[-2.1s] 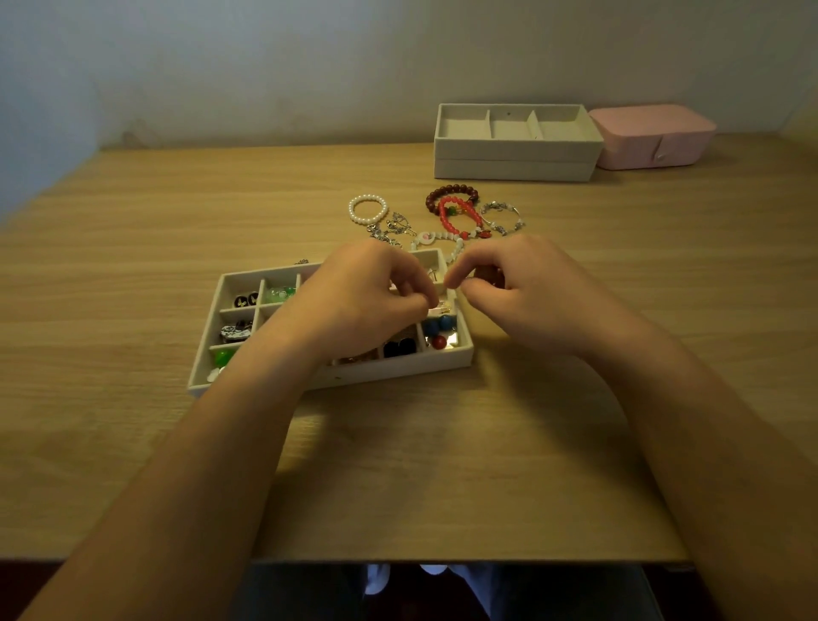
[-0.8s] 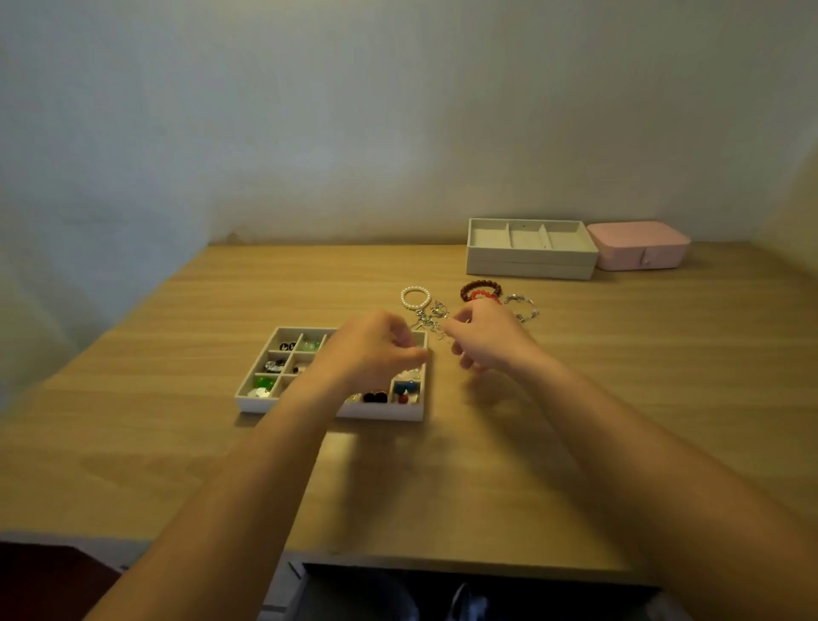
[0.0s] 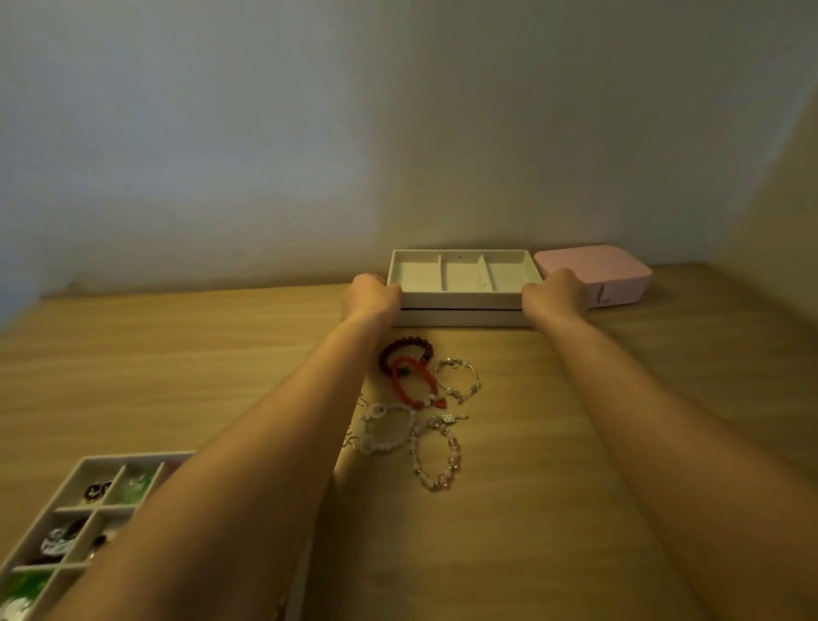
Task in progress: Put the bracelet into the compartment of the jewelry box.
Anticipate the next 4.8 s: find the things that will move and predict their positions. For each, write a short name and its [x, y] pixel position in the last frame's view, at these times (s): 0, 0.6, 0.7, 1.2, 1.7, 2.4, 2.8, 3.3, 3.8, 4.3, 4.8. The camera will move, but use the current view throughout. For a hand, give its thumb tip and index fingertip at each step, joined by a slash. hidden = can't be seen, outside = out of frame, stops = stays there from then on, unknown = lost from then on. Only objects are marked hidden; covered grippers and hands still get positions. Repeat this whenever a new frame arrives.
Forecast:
grid tray of earrings: [160, 557] [160, 557] [160, 557] [160, 557] [75, 534] [84, 507] stops
three-compartment beige tray: [464, 277] [453, 338] [469, 391] outside outside outside stops
pale bead bracelet with pink charm: [387, 428] [387, 428] [387, 428] [387, 428] [387, 428] [387, 428] [381, 432] [374, 429] [346, 430] [311, 447] [237, 543]
left hand: [392, 284]/[392, 290] [336, 372]/[339, 377] [342, 420]/[341, 423] outside outside/[211, 611] [288, 457]/[301, 449] [344, 410]/[351, 407] [337, 429]/[342, 383] [322, 426]/[334, 409] [275, 455]/[297, 420] [202, 580]/[215, 528]
right hand: [535, 289]/[550, 285] [565, 329]/[572, 326] [590, 378]/[594, 384] [642, 583]/[651, 585] [490, 566]/[510, 568] [427, 430]/[424, 441] [365, 454]/[374, 434] [375, 394]/[374, 388] [365, 395]/[356, 395] [324, 417]/[329, 415] [236, 492]/[248, 482]

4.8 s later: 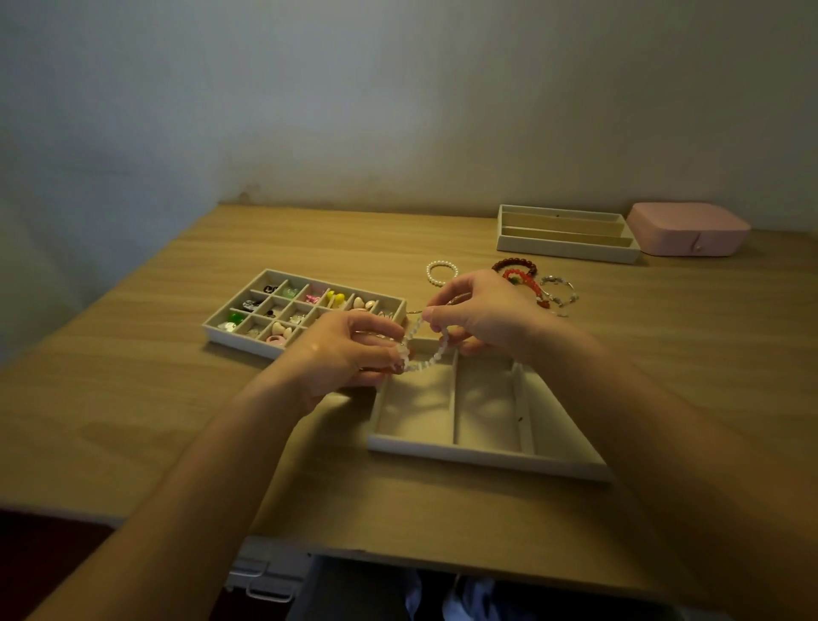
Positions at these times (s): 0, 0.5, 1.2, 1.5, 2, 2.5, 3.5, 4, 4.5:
pale bead bracelet with pink charm: [424, 342] [421, 369] stops
pink crystal charm bracelet: [545, 332] [545, 332] [545, 332] [545, 332] [545, 332] [539, 330] [524, 287] [534, 297] [517, 306]
left hand: [404, 357]/[405, 335] [414, 369]/[416, 360] [415, 387]/[414, 363] [416, 387]/[415, 361] [468, 312]/[468, 312] [494, 301]/[498, 305] [520, 294]/[522, 275] [496, 310]/[497, 300] [490, 299]/[496, 285]
right hand: [421, 314]/[425, 312] [421, 340]/[433, 331] [434, 383]/[408, 343] [430, 383]/[412, 345] [536, 310]/[531, 308] [545, 326]/[550, 332] [508, 252]/[505, 253] [491, 253]/[493, 257] [455, 267]/[464, 267]

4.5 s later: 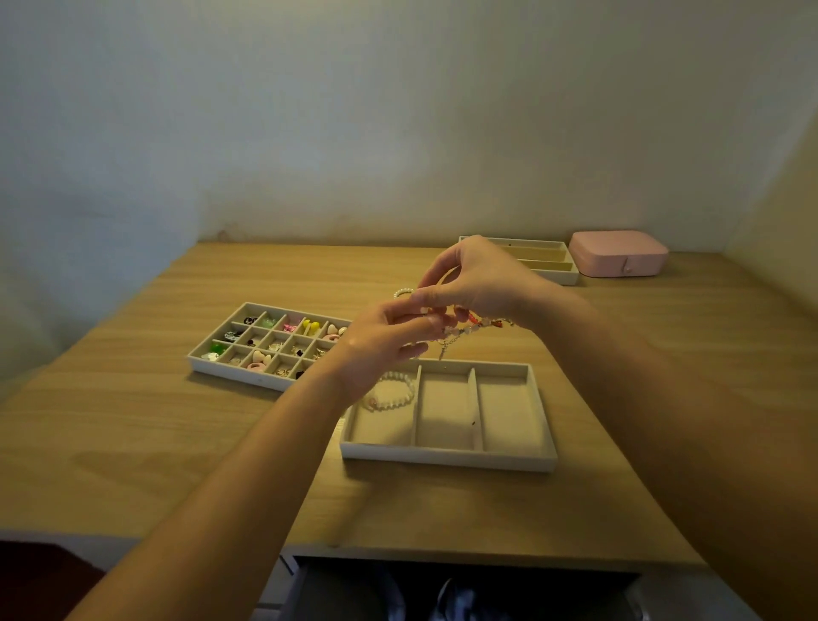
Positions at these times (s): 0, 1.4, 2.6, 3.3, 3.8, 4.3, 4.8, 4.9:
pink crystal charm bracelet: [458, 327] [391, 346] [385, 412] [387, 419] [386, 425] [384, 430] stops
left hand: [440, 322]/[446, 310] [388, 329]/[391, 321] [362, 408]/[360, 402] [370, 401]/[368, 406] [368, 413]/[377, 408] [371, 409]/[382, 418] [396, 301]/[406, 302] [395, 290]/[403, 287]
right hand: [410, 296]/[418, 296] [397, 349]/[391, 337] [406, 411]/[395, 388] [392, 389]/[393, 386] [392, 403]/[387, 400] [409, 402]/[382, 426] [444, 285]/[422, 288] [431, 282]/[415, 286]

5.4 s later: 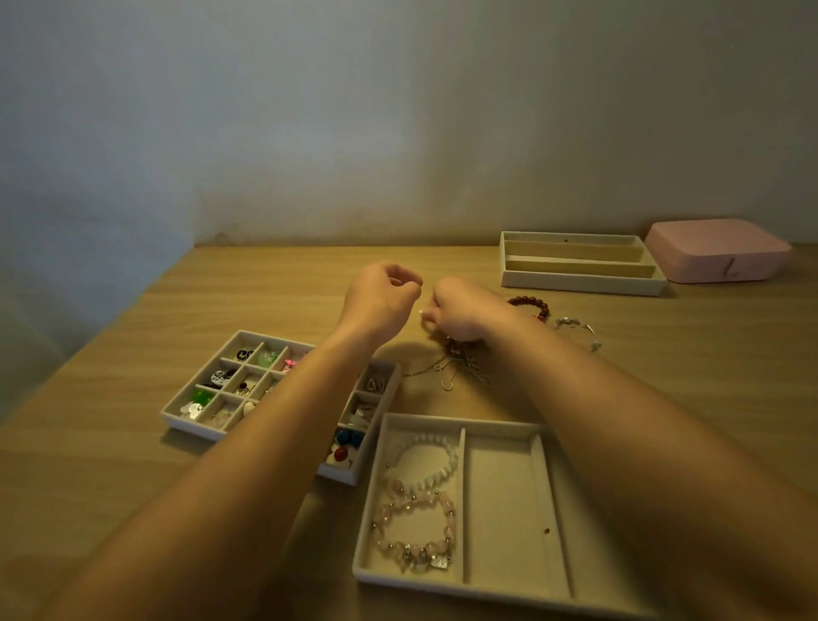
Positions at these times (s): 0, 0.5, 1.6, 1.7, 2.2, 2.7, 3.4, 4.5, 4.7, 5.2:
white pearl bracelet: [431, 319] [484, 322] [505, 461] [503, 467] stops
red bead bracelet: [541, 346] [541, 346] [541, 346] [541, 346] [541, 346] [541, 346] [523, 327] [512, 352] [509, 407] [500, 508]
left hand: [412, 288]/[421, 282] [481, 323]/[485, 316] [490, 444]/[493, 435] [477, 443]/[489, 438] [467, 457]/[483, 477] [467, 461]/[487, 459] [509, 327]/[518, 331] [497, 337]/[503, 331] [505, 379]/[510, 372] [497, 486]/[502, 472]
right hand: [421, 312]/[433, 320] [485, 279]/[483, 283] [516, 423]/[507, 421] [526, 411]/[510, 408] [529, 443]/[511, 454] [525, 448]/[505, 459] [506, 347]/[524, 344] [524, 333]/[515, 339] [507, 403]/[499, 399] [519, 500]/[518, 503]

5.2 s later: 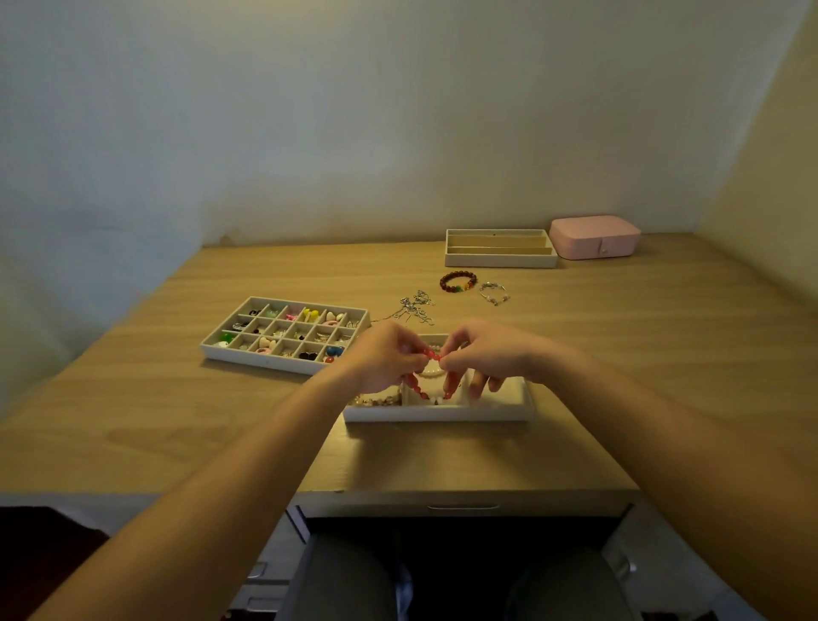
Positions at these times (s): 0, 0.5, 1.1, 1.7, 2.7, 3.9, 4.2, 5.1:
red bead bracelet: [431, 375] [436, 386] [436, 390] [443, 390] [435, 388] stops
left hand: [427, 359]/[432, 355] [431, 375]/[436, 357] [438, 374]/[430, 366] [448, 397]/[441, 387] [432, 387]/[436, 388] [418, 388]/[428, 378] [417, 386]/[429, 377] [465, 282]/[469, 283]
right hand: [439, 362]/[440, 367] [443, 376]/[447, 374] [437, 373]/[444, 372] [439, 392]/[442, 386] [439, 397]/[437, 395] [444, 374]/[447, 364] [443, 375]/[445, 372] [477, 295]/[484, 297]

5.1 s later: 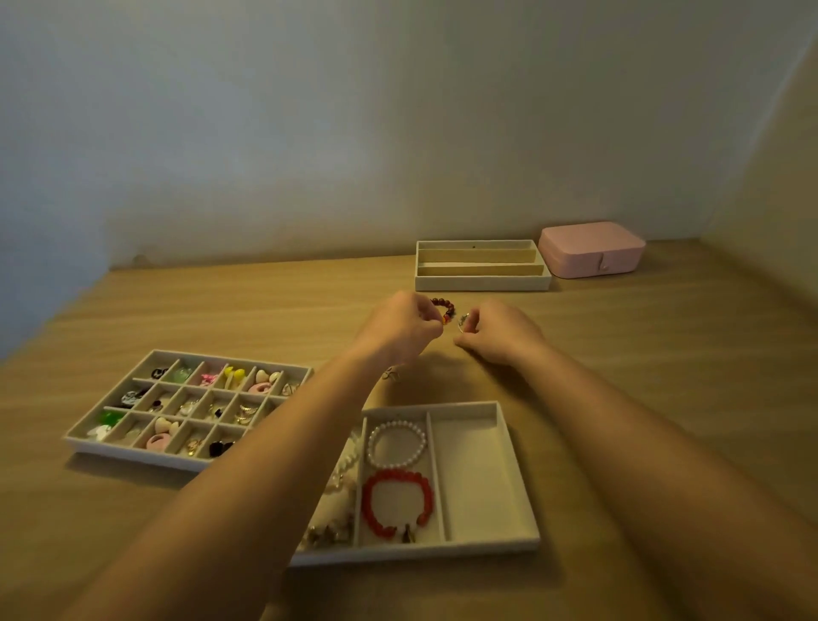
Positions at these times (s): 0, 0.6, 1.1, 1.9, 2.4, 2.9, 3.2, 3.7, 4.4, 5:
silver charm bangle: [469, 321] [471, 316] [480, 363] [480, 449] [474, 445] [473, 441] [471, 435] [464, 438] stops
dark brown bead bracelet: [436, 311] [436, 311] [436, 311] [436, 311] [436, 311] [436, 311] [436, 311] [430, 315] [433, 324] [470, 412]
left hand: [439, 324]/[444, 325] [466, 327]/[467, 317] [475, 358]/[471, 336] [457, 458]/[458, 431] [447, 435]/[463, 435] [459, 449]/[461, 448] [454, 438]/[458, 434] [417, 322]/[422, 319] [438, 326]/[432, 297] [451, 421]/[447, 408]
right hand: [455, 336]/[465, 337] [478, 297]/[469, 311] [479, 344]/[474, 349] [470, 419]/[469, 415] [469, 397]/[462, 381] [473, 461]/[468, 426] [470, 451]/[468, 427] [447, 335]/[428, 313] [440, 290]/[435, 287] [493, 396]/[491, 384]

